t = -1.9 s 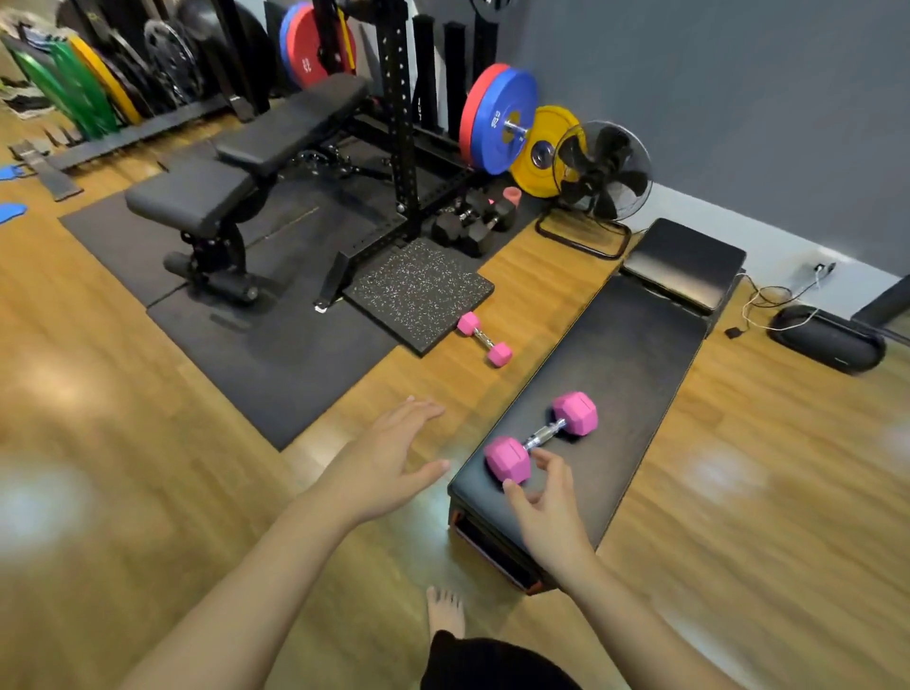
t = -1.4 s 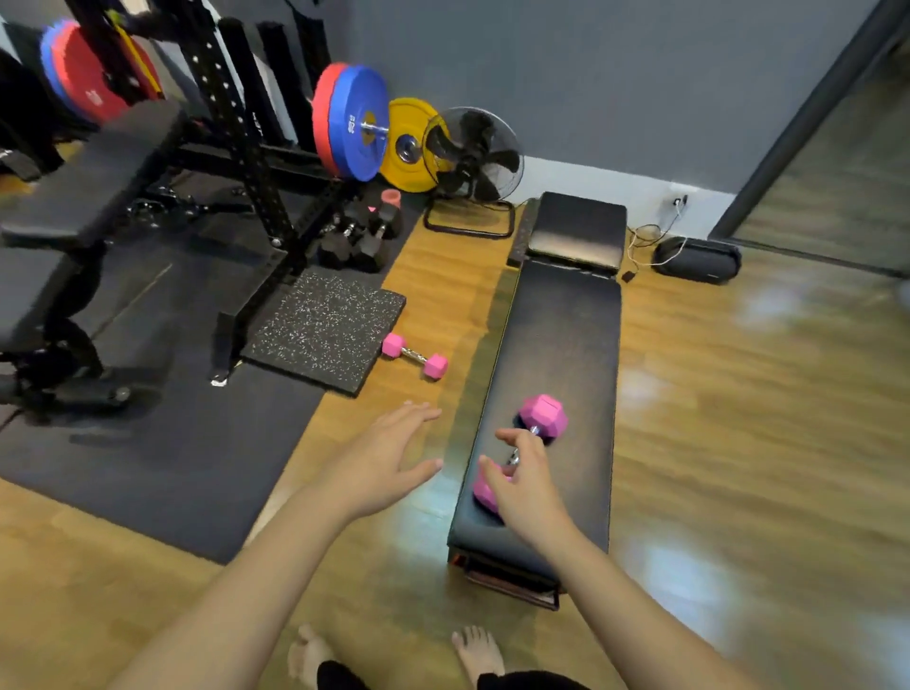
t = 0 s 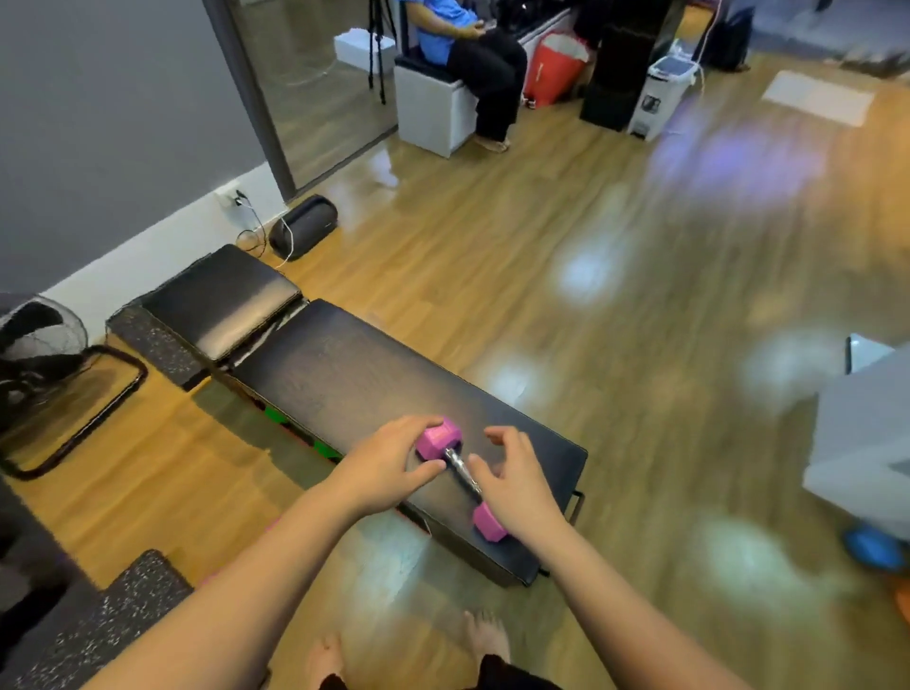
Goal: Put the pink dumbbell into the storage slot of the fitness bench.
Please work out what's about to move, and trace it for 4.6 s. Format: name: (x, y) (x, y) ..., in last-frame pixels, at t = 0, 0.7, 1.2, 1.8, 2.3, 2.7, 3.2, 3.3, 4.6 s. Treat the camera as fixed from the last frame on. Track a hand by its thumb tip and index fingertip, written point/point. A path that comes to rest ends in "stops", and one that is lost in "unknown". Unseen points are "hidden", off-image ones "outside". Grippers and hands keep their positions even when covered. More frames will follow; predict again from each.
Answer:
pink hex dumbbell: (464, 475) (464, 475) (468, 474) (478, 467) (471, 473) (421, 494) (367, 500) (360, 503) (388, 494)
left hand: (444, 459)/(444, 415) (428, 469)/(436, 438) (438, 462)/(441, 423) (444, 456)/(438, 418) (435, 465)/(420, 423) (384, 493)/(365, 456) (329, 503)/(305, 468) (322, 505)/(299, 471) (359, 494)/(349, 466)
right hand: (467, 455)/(479, 433) (479, 497)/(507, 485) (474, 498)/(509, 497) (474, 502)/(516, 512) (471, 510)/(513, 522) (422, 531)/(465, 542) (368, 536)/(407, 533) (361, 535)/(400, 531) (392, 512)/(421, 504)

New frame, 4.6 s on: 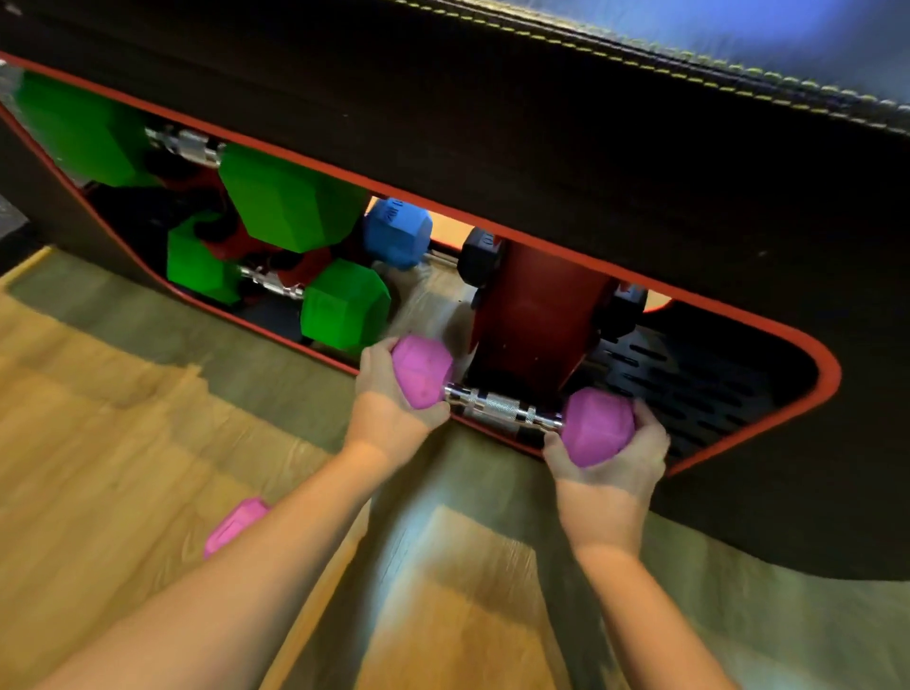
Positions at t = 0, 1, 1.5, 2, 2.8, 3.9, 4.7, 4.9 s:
pink hex dumbbell: (502, 408) (512, 373) (509, 374) stops
left hand: (450, 405)/(405, 342) (481, 376)/(447, 306) (474, 381)/(425, 307) (474, 380)/(428, 305) (475, 379)/(427, 305) (475, 379)/(427, 301) (389, 428)/(335, 346) (290, 487)/(222, 417)
right hand: (551, 436)/(631, 399) (554, 397)/(610, 372) (532, 410)/(608, 365) (534, 410)/(609, 367) (535, 410)/(607, 365) (538, 412)/(606, 368) (536, 421)/(586, 407) (416, 456)/(438, 420)

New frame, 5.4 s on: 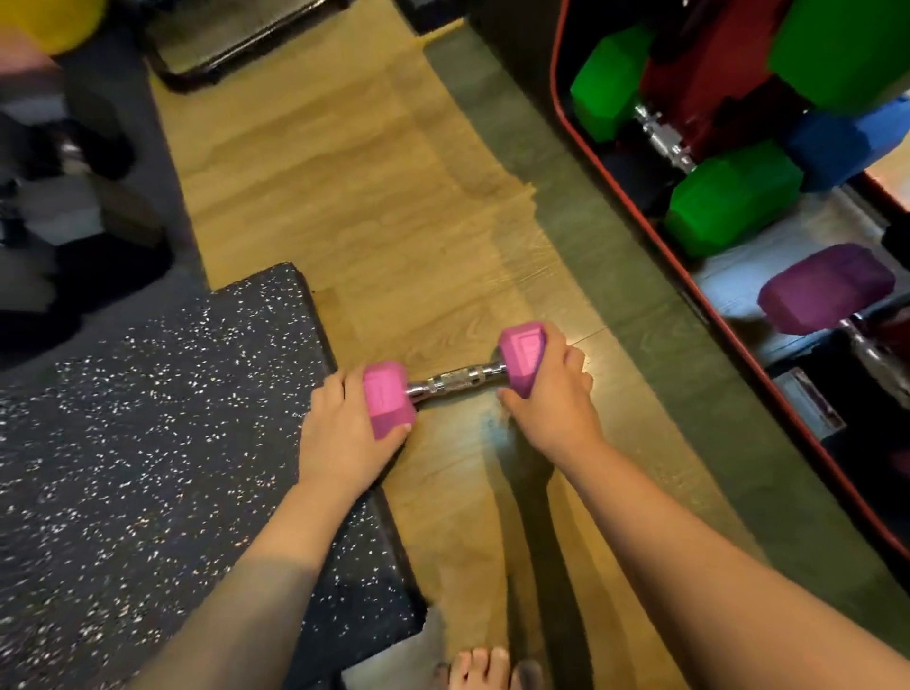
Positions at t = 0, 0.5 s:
left hand: (410, 426)/(361, 368) (424, 412)/(362, 363)

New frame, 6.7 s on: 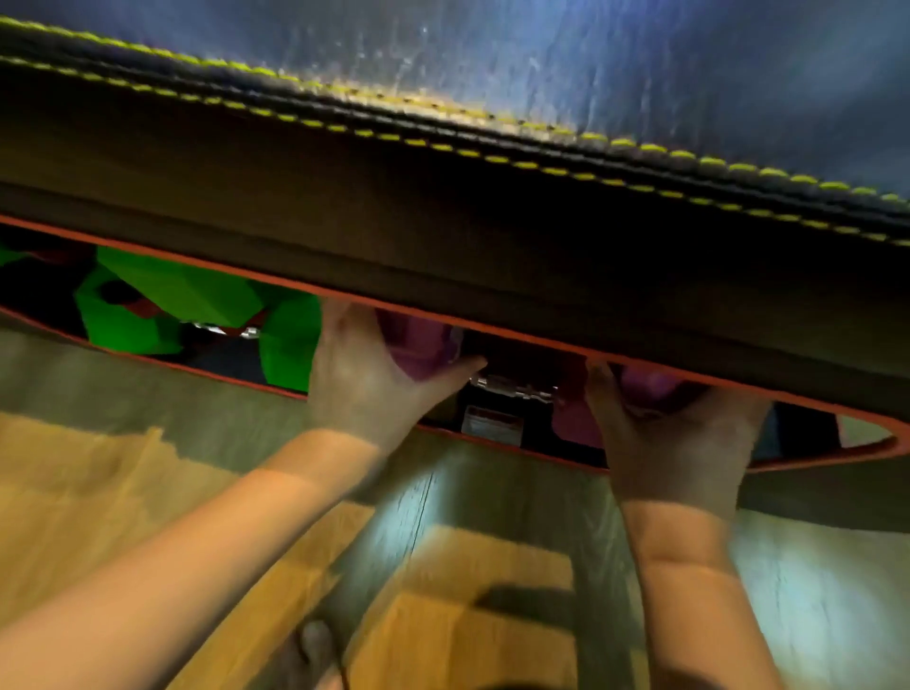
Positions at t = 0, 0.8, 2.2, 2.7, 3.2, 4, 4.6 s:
pink hex dumbbell: (529, 356) (534, 325) (537, 325) (538, 326) (546, 327) stops
left hand: (474, 357)/(390, 308) (481, 353)/(390, 249) (475, 345)/(396, 255) (474, 344)/(396, 255) (474, 343)/(400, 253) stops
right hand: (582, 368)/(599, 416) (583, 369)/(711, 333) (583, 368)/(721, 334) (583, 369)/(723, 335) (583, 369)/(726, 339) (584, 369)/(723, 333) (583, 369)/(737, 331)

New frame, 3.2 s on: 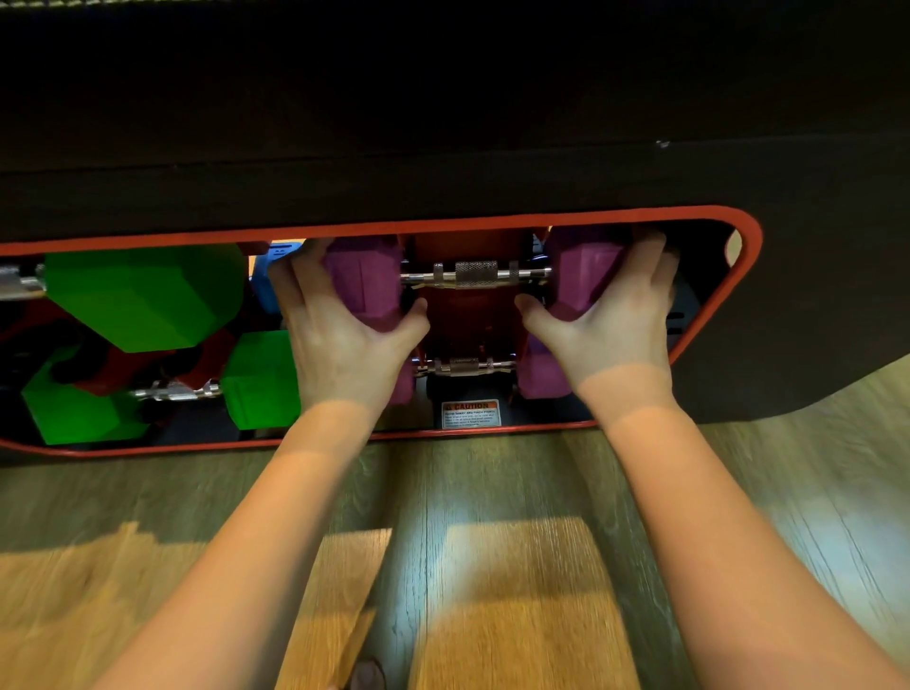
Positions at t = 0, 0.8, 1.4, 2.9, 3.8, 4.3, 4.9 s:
left hand: (418, 302)/(331, 240) (421, 303)/(330, 239) (420, 301)/(335, 241) (427, 302)/(320, 235) (443, 390)/(361, 342) (436, 388)/(364, 344) (435, 386)/(371, 341)
right hand: (518, 297)/(622, 237) (519, 297)/(618, 233) (518, 297)/(628, 228) (509, 296)/(619, 231) (491, 395)/(555, 326) (503, 389)/(556, 330) (503, 390)/(561, 329)

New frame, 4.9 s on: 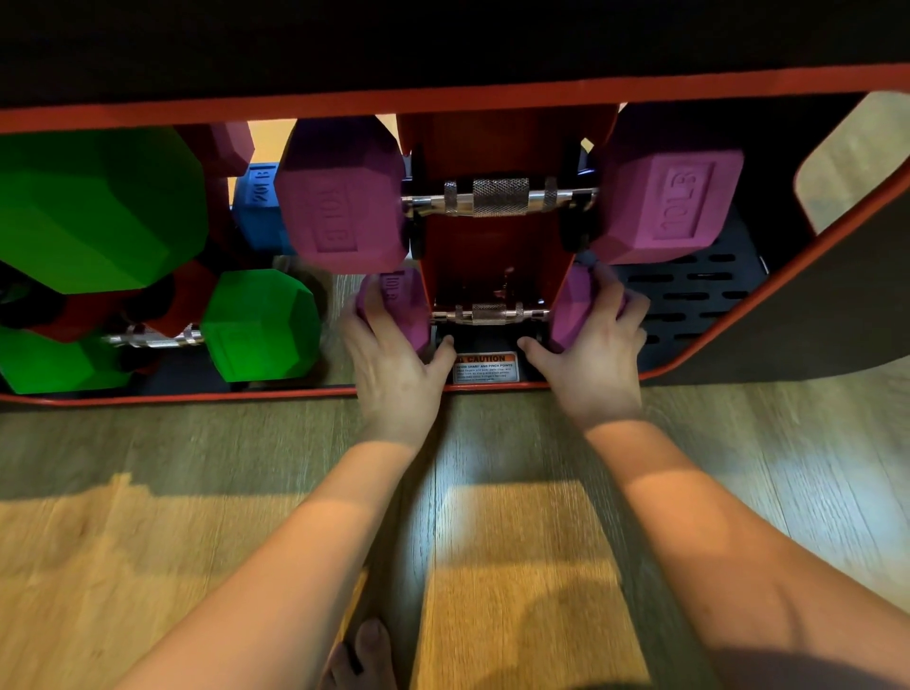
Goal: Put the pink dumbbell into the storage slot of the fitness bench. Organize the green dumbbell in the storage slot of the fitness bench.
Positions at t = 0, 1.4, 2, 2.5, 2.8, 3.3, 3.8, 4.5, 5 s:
left hand: (445, 336)/(371, 282) (457, 336)/(351, 284) (463, 351)/(353, 277) (283, 373)/(214, 332) (101, 376)/(19, 358) (132, 357)/outside (130, 353)/outside stops
right hand: (524, 342)/(596, 271) (516, 345)/(604, 271) (516, 359)/(595, 278) (489, 361)/(537, 328) (243, 412)/(262, 377) (192, 395)/(232, 298) (183, 363)/(215, 303) (199, 373)/(233, 296) (206, 361)/(233, 319)

